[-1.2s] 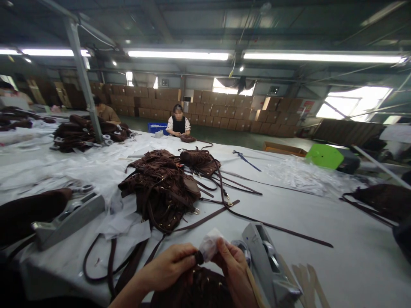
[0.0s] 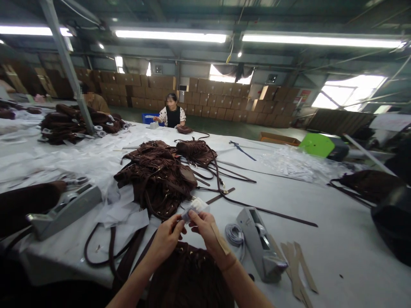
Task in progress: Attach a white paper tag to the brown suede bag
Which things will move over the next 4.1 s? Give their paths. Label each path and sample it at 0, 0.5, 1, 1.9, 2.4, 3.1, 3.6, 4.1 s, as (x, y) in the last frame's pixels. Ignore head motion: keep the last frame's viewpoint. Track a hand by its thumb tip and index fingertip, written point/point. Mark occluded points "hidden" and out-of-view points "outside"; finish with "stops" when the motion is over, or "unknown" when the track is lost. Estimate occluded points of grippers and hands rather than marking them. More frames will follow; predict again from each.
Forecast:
white paper tag: (195, 210) (181, 197) (184, 197) (184, 199) (181, 199) (175, 198) (175, 196) (173, 195)
left hand: (185, 220)/(187, 219) (178, 225)/(176, 223) (197, 245)/(198, 252) (199, 261)/(198, 268) (186, 214)/(187, 217) (183, 227)/(186, 237) (183, 231)/(185, 238) (184, 237)/(187, 244)
right hand: (189, 209)/(187, 217) (174, 197)/(173, 200) (176, 199)/(177, 201) (175, 204)/(177, 205) unknown

